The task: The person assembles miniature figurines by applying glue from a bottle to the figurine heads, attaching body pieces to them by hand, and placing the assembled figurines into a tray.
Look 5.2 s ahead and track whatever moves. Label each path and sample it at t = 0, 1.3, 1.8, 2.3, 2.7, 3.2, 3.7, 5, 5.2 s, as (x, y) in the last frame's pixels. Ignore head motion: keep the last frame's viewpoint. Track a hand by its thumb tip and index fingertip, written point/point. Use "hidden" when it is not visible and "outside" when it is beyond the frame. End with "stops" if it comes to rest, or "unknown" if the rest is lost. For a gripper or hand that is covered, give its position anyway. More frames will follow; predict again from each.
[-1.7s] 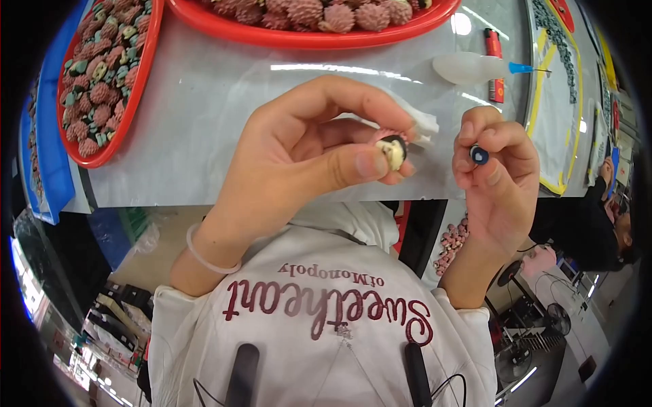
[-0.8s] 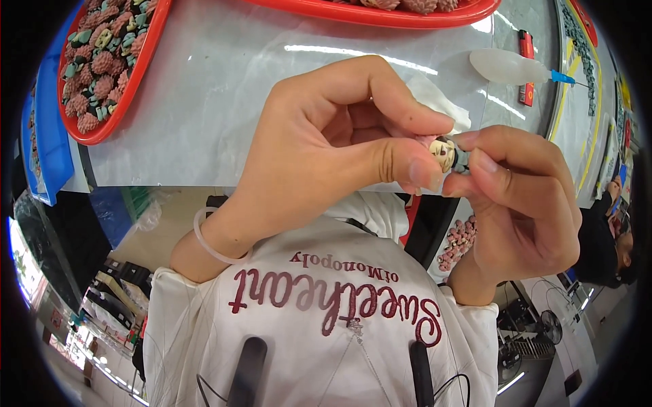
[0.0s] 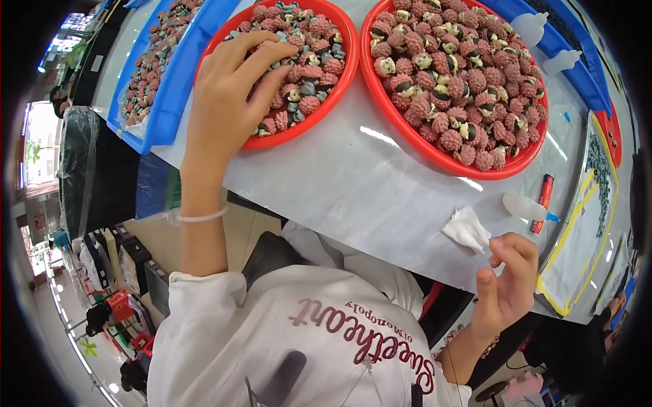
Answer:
translucent glue bottle with blue needle tip: (526, 208) (526, 208) (523, 220) (544, 269) (535, 272) (530, 289) (533, 210) stops
figurine head with pink bumpy hat: hidden hidden (479, 253) (470, 234) (471, 238) (468, 237) (465, 242) (466, 248) (469, 247)
blue-gray figurine body: hidden hidden hidden hidden hidden hidden hidden (570, 265) (556, 270)
left hand: (274, 67)/(282, 51) (424, 61)/(427, 43) (472, 264)/(490, 254) (475, 239)/(479, 220) (477, 244)/(479, 223) (473, 243)/(474, 221) (465, 247)/(468, 232) (464, 251)/(475, 237) (466, 251)/(476, 237)
right hand: (478, 271)/(498, 246) (514, 269)/(517, 261) (520, 226)/(532, 204) (548, 294)/(560, 250) (533, 302)/(556, 256) (522, 334)/(554, 292) (514, 220)/(535, 200) (571, 277)/(580, 253) (558, 280)/(566, 255)

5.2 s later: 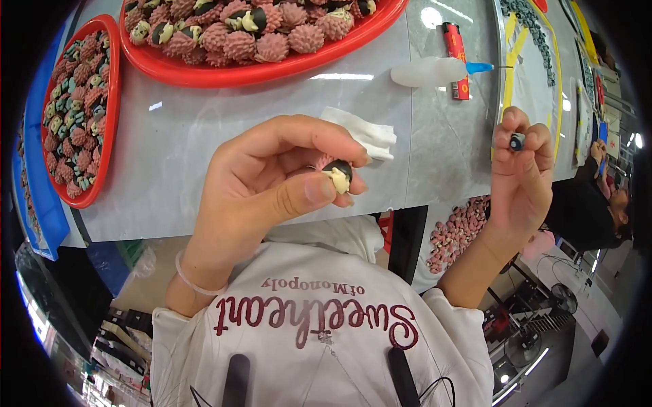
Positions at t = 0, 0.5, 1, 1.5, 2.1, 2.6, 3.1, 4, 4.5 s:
translucent glue bottle with blue needle tip: (430, 72) (430, 72) (430, 72) (430, 72) (430, 72) (430, 72) (430, 72) (392, 102) (511, 160)
figurine head with pink bumpy hat: (335, 174) (326, 172) (333, 185) (334, 175) (109, 110) (55, 101) hidden hidden hidden
blue-gray figurine body: (517, 142) (470, 160) (369, 184) (361, 179) (125, 100) (64, 88) hidden hidden hidden
left hand: (326, 186)/(347, 151) (319, 183)/(329, 133) (328, 202)/(333, 150) (337, 192)/(336, 147) (84, 117)/(77, 95) (65, 94)/(59, 86) (62, 109)/(62, 91) (332, 199)/(339, 169) (333, 180)/(337, 138)
right hand: (524, 156)/(521, 118) (481, 175)/(472, 139) (362, 215)/(394, 181) (362, 185)/(381, 177) (379, 200)/(389, 142) (384, 159)/(384, 139) (387, 165)/(385, 152) (412, 112)/(421, 78) (523, 186)/(513, 112)

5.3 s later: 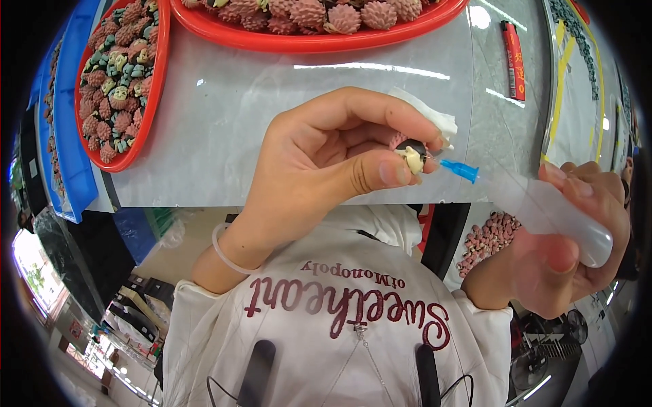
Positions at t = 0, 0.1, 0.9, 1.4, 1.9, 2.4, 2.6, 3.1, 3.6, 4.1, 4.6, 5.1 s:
translucent glue bottle with blue needle tip: (548, 212) (547, 205) (486, 49) stops
figurine head with pink bumpy hat: (407, 148) (406, 149) (415, 159) (423, 169) (416, 175) (425, 162) (426, 160) (423, 162) (414, 165) (414, 161) stops
blue-gray figurine body: hidden hidden hidden hidden hidden hidden hidden hidden (599, 128) (543, 144) (491, 135) (484, 131)
right hand: (556, 273)/(581, 180) (534, 280)/(562, 175) (592, 78)/(599, 65) outside unknown

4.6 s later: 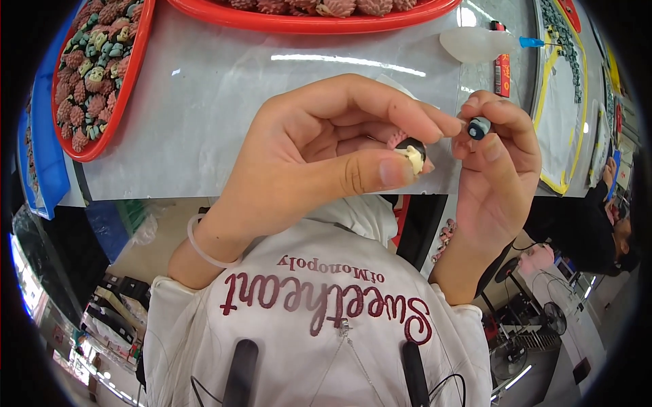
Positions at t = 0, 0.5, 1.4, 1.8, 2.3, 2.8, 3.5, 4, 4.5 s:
translucent glue bottle with blue needle tip: (479, 44) (479, 44) (479, 44) (479, 44) (479, 44) (479, 44) (479, 44) (479, 44) (465, 48)
figurine head with pink bumpy hat: (409, 153) (408, 148) (408, 141) (408, 154) (406, 142) (101, 64) hidden hidden hidden
blue-gray figurine body: (478, 127) (471, 123) (480, 146) (441, 161) (431, 151) (119, 49) hidden hidden hidden
left hand: (420, 172)/(417, 121) (423, 164)/(417, 121) (416, 159)/(408, 107) (411, 174)/(399, 109) (412, 155)/(397, 110) (141, 58)/(131, 16) (77, 53)/(84, 26) unknown
right hand: (488, 144)/(484, 97) (481, 142)/(483, 103) (478, 165)/(497, 127) (429, 187)/(465, 151) (416, 165)/(446, 151) (471, 222)/(478, 126) (424, 150)/(423, 134) (476, 157)/(473, 142) (477, 70)/(484, 49)

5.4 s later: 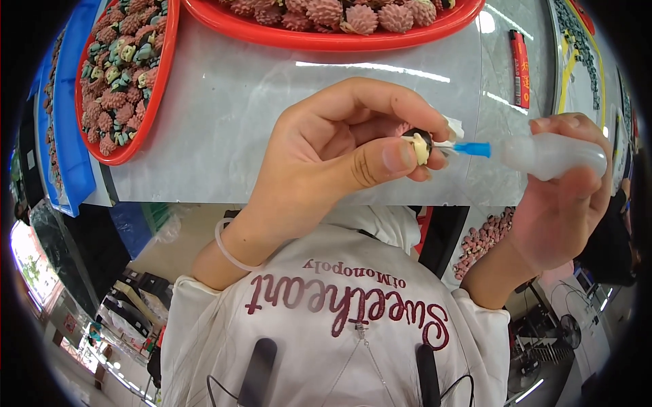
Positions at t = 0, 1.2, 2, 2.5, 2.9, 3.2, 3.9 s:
translucent glue bottle with blue needle tip: (550, 156) (504, 78) stops
figurine head with pink bumpy hat: (417, 146) (414, 147) (424, 159) (428, 167) (430, 173) (425, 159) hidden
blue-gray figurine body: hidden hidden (554, 153) (465, 176) (451, 176) (443, 164) hidden
left hand: (417, 151)/(422, 111) (412, 158)/(410, 125) (422, 171)/(433, 132) (434, 174)/(428, 131) (438, 192)/(427, 139) (431, 188)/(432, 129) unknown
right hand: (587, 177)/(558, 117) (546, 98)/(553, 62) (566, 163)/(556, 133) (455, 202)/(497, 157) (437, 191)/(475, 170) (431, 187)/(457, 162) (510, 176)/(518, 138)

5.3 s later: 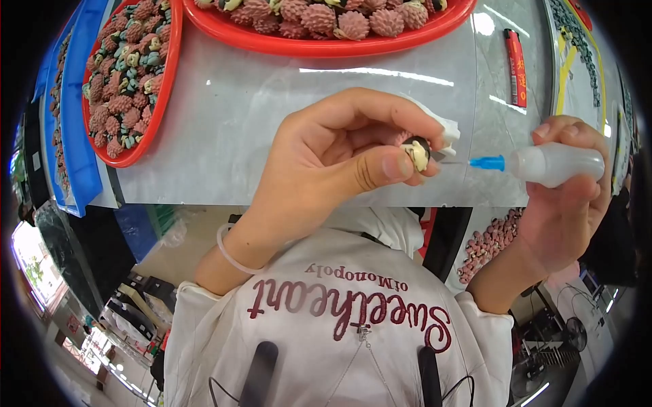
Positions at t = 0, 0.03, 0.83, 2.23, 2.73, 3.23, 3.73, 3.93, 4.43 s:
translucent glue bottle with blue needle tip: (555, 164) (551, 161) (571, 182) (488, 68) stops
figurine head with pink bumpy hat: (415, 152) (413, 150) (416, 147) (418, 160) (417, 161) (421, 169) (425, 153) (368, 132) (85, 91)
blue-gray figurine body: hidden hidden hidden (562, 147) (465, 169) (446, 174) (444, 158) (399, 136) (94, 83)
left hand: (419, 163)/(417, 119) (419, 163)/(415, 120) (426, 159)/(416, 116) (412, 173)/(421, 129) (425, 173)/(412, 126) (434, 183)/(421, 139) (427, 176)/(427, 126) (393, 168)/(402, 111) (98, 78)/(82, 68)
right hand: (586, 193)/(560, 127) (587, 188)/(559, 125) (575, 232)/(586, 160) (571, 163)/(565, 132) (458, 188)/(492, 149) (436, 190)/(471, 174) (439, 170)/(458, 155) (406, 241)/(438, 151) (471, 169)/(475, 123)

